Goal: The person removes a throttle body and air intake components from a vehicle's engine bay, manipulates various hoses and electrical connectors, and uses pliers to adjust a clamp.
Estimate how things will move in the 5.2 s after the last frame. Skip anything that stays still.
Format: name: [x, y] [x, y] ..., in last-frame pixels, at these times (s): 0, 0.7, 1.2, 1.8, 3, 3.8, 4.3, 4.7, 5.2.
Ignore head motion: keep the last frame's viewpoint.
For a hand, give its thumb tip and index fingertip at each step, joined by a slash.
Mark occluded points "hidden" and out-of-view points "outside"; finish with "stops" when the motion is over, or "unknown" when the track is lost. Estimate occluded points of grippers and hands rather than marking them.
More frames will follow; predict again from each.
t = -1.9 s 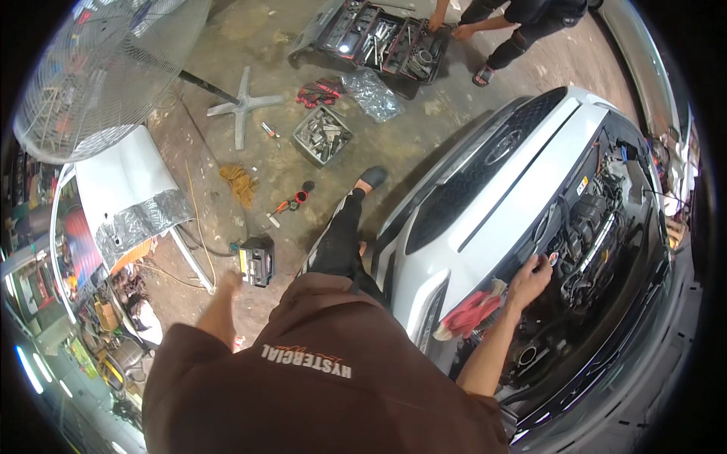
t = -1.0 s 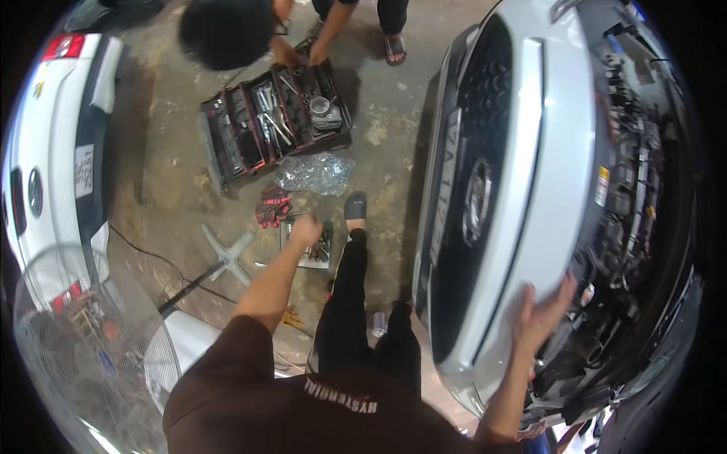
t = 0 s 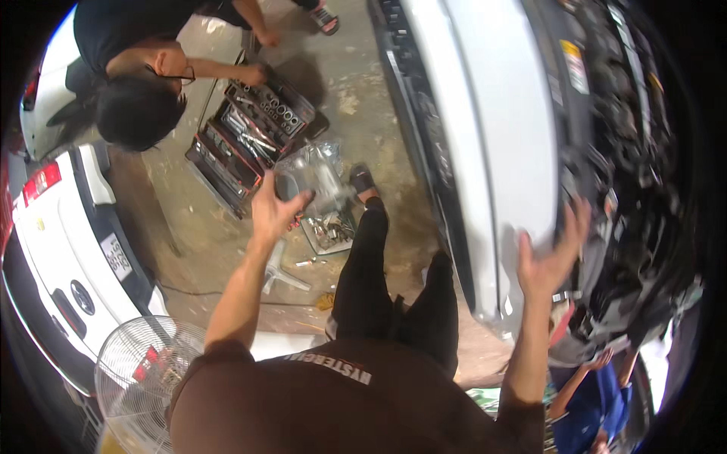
silver metal throttle body: [309, 185] [576, 388] [579, 333] [586, 320] [601, 325] [583, 395] [570, 394] [542, 365] [584, 327]
left hand: [308, 197]/[281, 177] [559, 396]/[582, 387] [571, 316]/[568, 303] [580, 130]/[570, 120] [588, 161]/[586, 157] [564, 413]/[578, 370] [554, 401]/[557, 370] [520, 370]/[516, 353] [575, 337]/[563, 293]
right hand: [523, 227]/[567, 201] [565, 379]/[564, 361] [579, 340]/[578, 322] [587, 325]/[580, 303] [598, 332]/[597, 319] [577, 390]/[585, 373] [569, 394]/[574, 374] [577, 359]/[563, 350] [620, 266]/[610, 254]

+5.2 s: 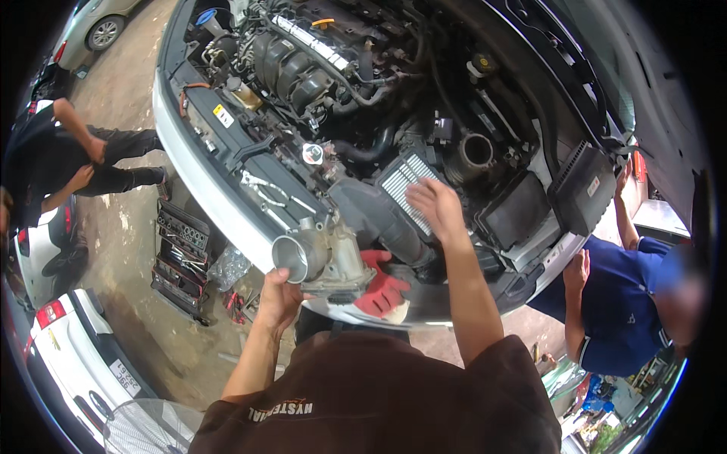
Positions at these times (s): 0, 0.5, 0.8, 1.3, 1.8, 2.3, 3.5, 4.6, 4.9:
silver metal throttle body: [320, 258] [335, 244] [328, 214] [351, 157] [343, 152] [344, 152] [369, 121] [358, 135] [364, 131]
left hand: [285, 268]/[307, 246] [299, 248]/[309, 234] [298, 211]/[297, 201] [355, 154]/[318, 149] [347, 153]/[309, 142] [344, 156]/[311, 146] [368, 142]/[349, 108] [360, 129]/[334, 147] [368, 117]/[336, 134]
right hand: [432, 179]/[419, 180] [371, 124]/[365, 123] [374, 120]/[367, 116] [374, 113]/[371, 102] [363, 110]/[364, 101] [371, 132]/[359, 132] [373, 178]/[373, 174] [381, 146]/[378, 145] [402, 130]/[399, 119]

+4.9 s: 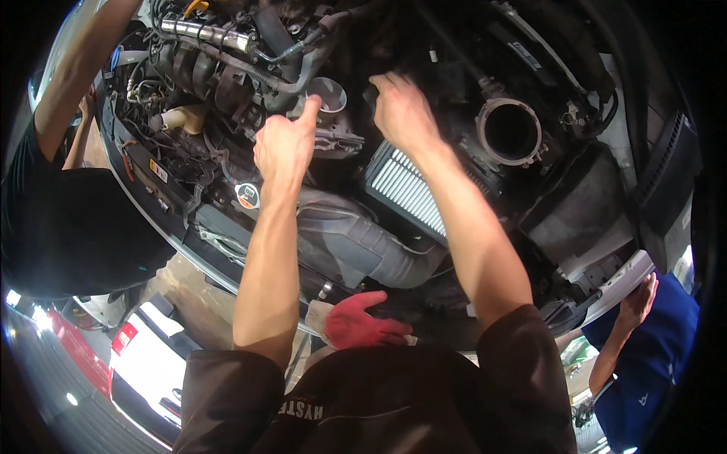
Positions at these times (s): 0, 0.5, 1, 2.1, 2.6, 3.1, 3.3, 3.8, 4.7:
silver metal throttle body: [324, 116] [320, 120] [325, 123] [345, 103] [335, 109] [327, 115] [322, 116] [311, 113] [303, 118]
left hand: [317, 99]/[290, 131] [312, 104]/[280, 135] [315, 105]/[287, 139] [291, 148]/[285, 137] [310, 153]/[306, 145] [322, 153]/[312, 141] [316, 151]/[309, 143] [308, 153]/[303, 136] [293, 128]/[273, 117]
right hand: [383, 95]/[374, 78] [361, 78]/[363, 75] [364, 90]/[373, 82] [348, 126]/[377, 85] [334, 130]/[366, 94] [332, 127]/[346, 93] [325, 127]/[341, 97] [307, 125]/[331, 93] [308, 135]/[313, 95]

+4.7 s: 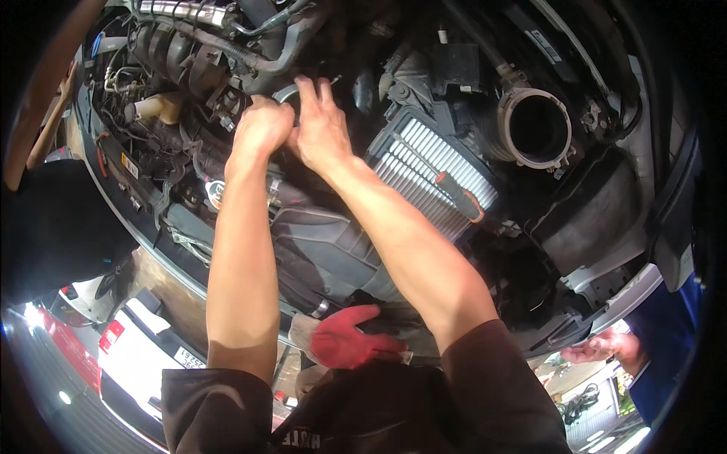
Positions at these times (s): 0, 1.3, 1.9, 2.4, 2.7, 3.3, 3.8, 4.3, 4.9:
silver metal throttle body: [291, 104] [314, 90] [317, 90] [305, 92] [309, 89] [313, 83] [319, 86] stops
left hand: [280, 116]/[259, 103] [295, 97]/[277, 98] [295, 95]/[283, 97] [289, 94]/[278, 94] [292, 94]/[286, 93] [294, 90]/[290, 89] [301, 97]/[295, 93] [302, 97]/[289, 88] [305, 103]/[302, 93]
right hand: [295, 123]/[302, 78] [308, 301]/[307, 283] [289, 305]/[275, 283] [475, 343]/[480, 330] [472, 342]/[481, 331] [470, 348]/[476, 337] [398, 151]/[389, 139] [362, 50]/[377, 33] [359, 61]/[387, 53]

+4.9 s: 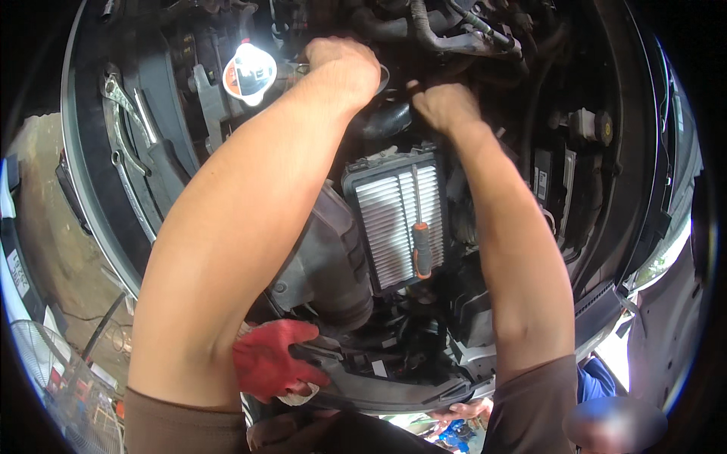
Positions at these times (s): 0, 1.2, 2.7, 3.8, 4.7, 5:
silver metal throttle body: [379, 77] [372, 77] [376, 89] hidden [357, 90] [357, 90]
left hand: [351, 77]/[348, 66] [347, 80]/[338, 65] [358, 88]/[350, 82] [372, 90]/[363, 82] [410, 70]/[395, 65] [402, 77]/[395, 73]
right hand: [409, 87]/[425, 99] [394, 81]/[406, 71] [411, 97]/[416, 87] [415, 326]/[413, 312] [403, 332]/[396, 322] [403, 340]/[396, 328]

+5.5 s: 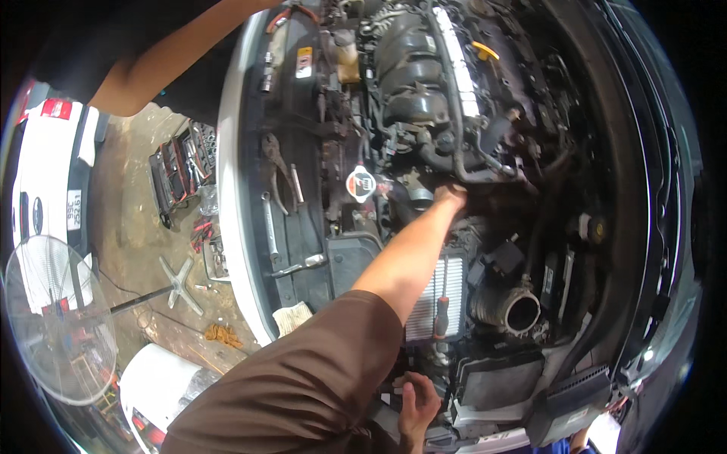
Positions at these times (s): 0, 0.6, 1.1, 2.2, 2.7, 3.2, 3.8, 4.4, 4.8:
orange-handled pliers: hidden hidden hidden hidden hidden [253, 144] [392, 223] [411, 181] [421, 201]
left hand: [457, 184]/[451, 180] [454, 211]/[446, 208] [233, 256]/[240, 241] outside/[313, 2] outside [240, 109]/[289, 139] [402, 220]/[405, 226] [403, 190]/[388, 186] [433, 219]/[412, 226]
right hand: [405, 383]/[404, 374] [403, 394]/[402, 386] [386, 392]/[396, 385] [390, 395]/[404, 398] [388, 396]/[403, 398] [395, 395]/[409, 396] [440, 198]/[433, 197] [450, 191]/[453, 181] [442, 197]/[462, 204]

